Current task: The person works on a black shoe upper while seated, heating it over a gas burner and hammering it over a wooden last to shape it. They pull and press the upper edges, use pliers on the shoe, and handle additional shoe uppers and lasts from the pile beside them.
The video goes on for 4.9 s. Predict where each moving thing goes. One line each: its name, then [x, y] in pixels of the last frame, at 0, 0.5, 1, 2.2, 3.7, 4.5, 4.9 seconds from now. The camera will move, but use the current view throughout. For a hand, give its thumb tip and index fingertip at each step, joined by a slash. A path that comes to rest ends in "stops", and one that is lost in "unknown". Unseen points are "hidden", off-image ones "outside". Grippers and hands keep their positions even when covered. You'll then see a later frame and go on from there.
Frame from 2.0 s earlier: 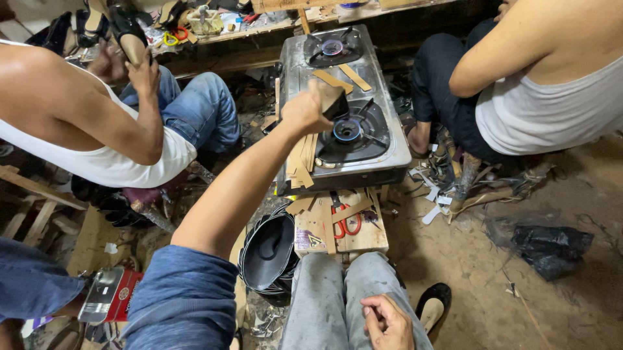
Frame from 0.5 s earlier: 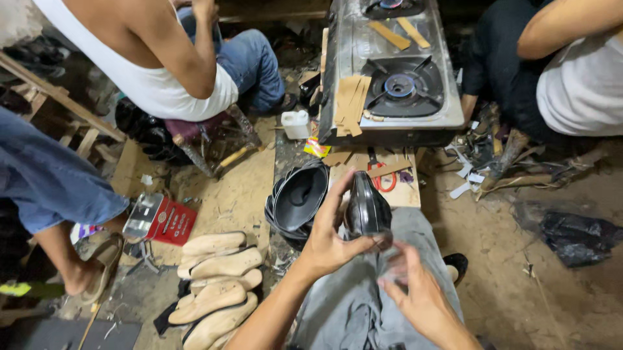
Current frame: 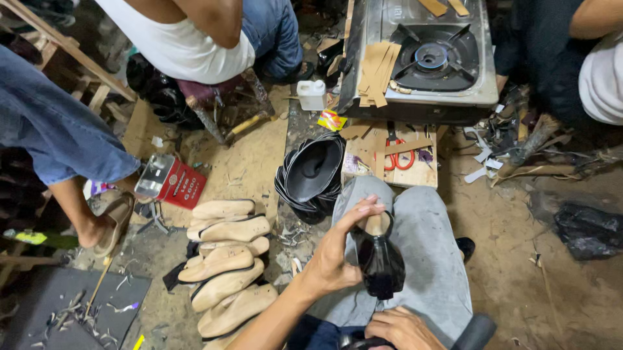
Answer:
black shoe upper on wooden last: [380, 257] [381, 179] [389, 220] [398, 231] [388, 230] [368, 234] [401, 238]
black-handled pliers: [362, 342] [441, 279] [483, 249] [472, 241] [395, 318] [395, 318] hidden
left hand: [384, 267]/[367, 210] [392, 196]/[365, 137] [419, 206]/[419, 159] [420, 228]/[423, 181] [399, 247]/[408, 209] [384, 217]/[390, 180] [394, 193]/[399, 177]
right hand: outside/[378, 338] [436, 277]/[433, 275] [467, 241]/[477, 245] [463, 258]/[465, 251] [426, 222]/[404, 209] [428, 213]/[432, 188] [422, 240]/[405, 218]

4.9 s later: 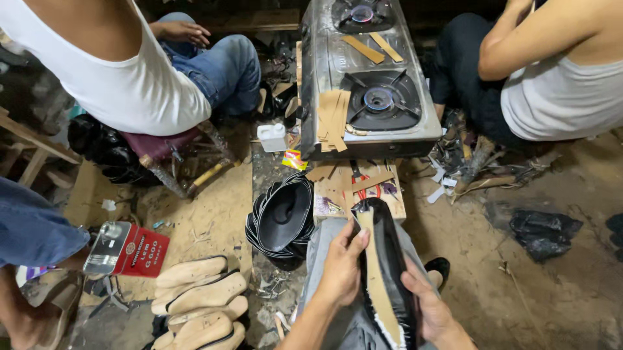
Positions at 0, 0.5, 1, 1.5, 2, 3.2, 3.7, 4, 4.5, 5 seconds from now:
black shoe upper on wooden last: [385, 277] [427, 101] [396, 78] [395, 78] [395, 149] [387, 250] [385, 252] [375, 283] [368, 298] [369, 302]
black-handled pliers: hidden hidden hidden hidden hidden [441, 254] [416, 226] [425, 249] [426, 276] [414, 273]
left hand: [369, 233]/[371, 215] [348, 250]/[352, 235] [348, 250]/[354, 237] [347, 250]/[354, 238] [347, 218]/[344, 202] [396, 239]/[385, 217] [390, 246]/[385, 219] [377, 239]/[386, 219] [374, 226]/[378, 237] [376, 223]/[378, 246]
right hand: [405, 276]/[384, 254] [409, 95]/[417, 95] [406, 96]/[410, 69] [403, 109]/[408, 69] [406, 140]/[379, 152] [414, 259]/[418, 258] [402, 232]/[413, 225] [441, 268]/[436, 257] [433, 302]/[419, 282] [429, 290]/[420, 278]

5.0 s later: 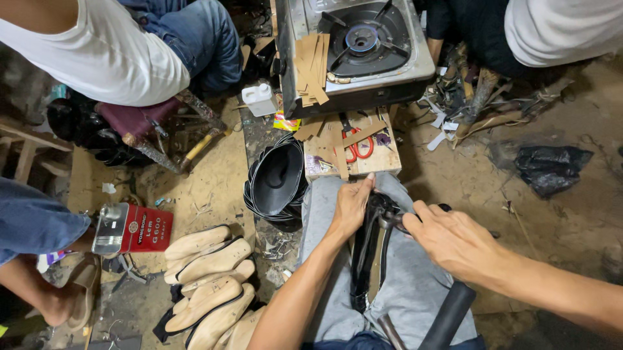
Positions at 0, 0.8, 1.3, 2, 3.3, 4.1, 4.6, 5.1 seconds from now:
black-handled pliers: [409, 222] [411, 223] [408, 219] [405, 215] [425, 210] [392, 347] stops
cobbler's hammer with black handle: [448, 317] [448, 317] [448, 317] [448, 317] [448, 317] [465, 311] [487, 285] [408, 222]
left hand: [371, 177]/[376, 199] [376, 178]/[382, 200] [370, 176]/[374, 199] [370, 177]/[375, 198] [371, 181]/[377, 199] [364, 165]/[376, 187] [370, 166]/[382, 191] [369, 165]/[380, 188]
right hand: [426, 236]/[417, 225] [428, 239]/[426, 232] [419, 233]/[413, 223] [417, 229]/[419, 220] [413, 229]/[428, 227] [441, 344]/[433, 332] [491, 291]/[481, 259] [398, 233]/[401, 217]

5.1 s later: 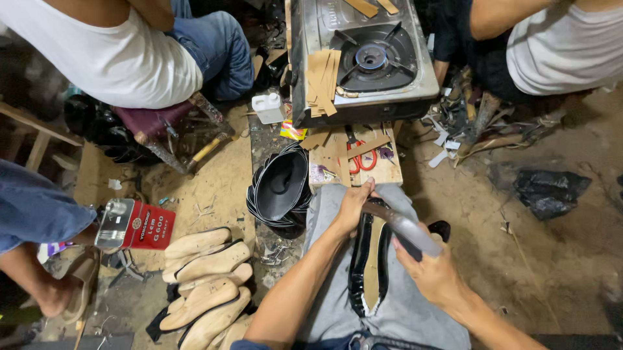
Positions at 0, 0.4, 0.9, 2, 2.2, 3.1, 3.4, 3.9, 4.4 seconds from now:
black shoe upper on wooden last: [370, 259] [369, 257] [368, 258] [368, 256] [368, 257] [367, 257] [368, 258] [376, 210] [360, 212]
black-handled pliers: [385, 344] [385, 344] [385, 344] [385, 344] [385, 344] hidden hidden [372, 340] [354, 346]
cobbler's hammer with black handle: [407, 233] [408, 232] [436, 258] [421, 263] [404, 245] [418, 270] [422, 303] [474, 335] [474, 335]
left hand: [372, 177]/[381, 200] [369, 179]/[378, 201] [369, 177]/[377, 199] [371, 175]/[379, 199] [369, 176]/[379, 200] [370, 174]/[379, 198] [368, 197]/[376, 193] [384, 237]/[364, 173] [374, 238]/[340, 186]
right hand: [397, 245]/[400, 230] [398, 250]/[401, 243] [407, 246]/[409, 244] [435, 248]/[437, 242] [420, 240]/[426, 243] [400, 259]/[406, 251] [423, 306]/[426, 289] [394, 339]/[401, 324] [371, 342]/[368, 327]

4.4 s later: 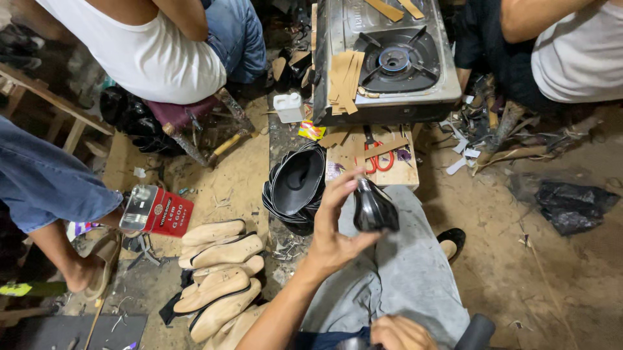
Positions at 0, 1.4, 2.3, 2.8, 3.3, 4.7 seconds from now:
black shoe upper on wooden last: [374, 207] [345, 220] [343, 231] [343, 234] [341, 235] [393, 217]
black-handled pliers: [360, 342] [378, 249] [365, 259] [367, 264] [368, 268] [378, 331]
cobbler's hammer with black handle: [475, 333] [475, 333] [475, 333] [475, 333] [475, 333] outside
left hand: [386, 233]/[356, 180] [315, 173]/[338, 204] [312, 187]/[332, 215] [311, 193]/[331, 221] [305, 197]/[325, 224] [330, 179]/[341, 192]
right hand: [377, 342]/[375, 327] [376, 269]/[375, 254] [372, 281]/[382, 269] [368, 289]/[380, 274] [364, 287]/[371, 270] [504, 347]/[486, 333]

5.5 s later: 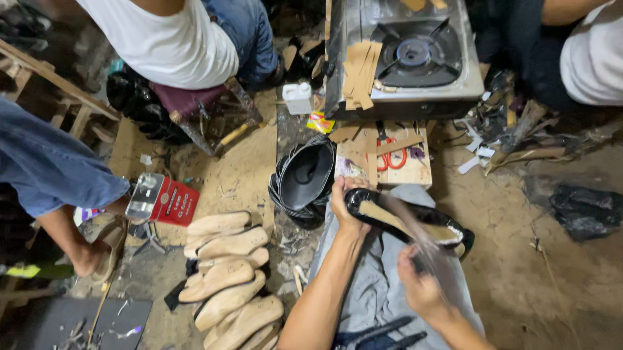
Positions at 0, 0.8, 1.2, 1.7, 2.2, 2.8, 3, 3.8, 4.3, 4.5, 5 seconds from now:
black shoe upper on wooden last: [401, 218] [402, 219] [409, 219] [379, 241] [387, 246] [386, 249] [387, 249] [399, 202] [387, 211] [386, 211] [389, 225]
cobbler's hammer with black handle: [423, 253] [422, 253] [383, 219] [446, 214] [418, 238] [423, 228] [425, 228] [528, 245] [577, 304] [487, 277] [494, 230]
left hand: [338, 177]/[351, 188] [338, 173]/[351, 185] [341, 174]/[355, 180] [383, 162]/[391, 175] [399, 166]/[403, 181] [398, 169]/[400, 179] [396, 171]/[399, 182] [408, 237]/[407, 184] [406, 245]/[379, 172] [404, 248]/[370, 166] [407, 262]/[373, 177]
right hand: [400, 258]/[400, 247] [390, 245]/[397, 238] [383, 240]/[391, 231] [424, 234]/[428, 227] [416, 254]/[427, 238] [419, 245]/[429, 239] [417, 244]/[423, 239] [501, 267]/[501, 247] [503, 286]/[499, 262] [489, 287]/[483, 267] [485, 259]/[486, 248]

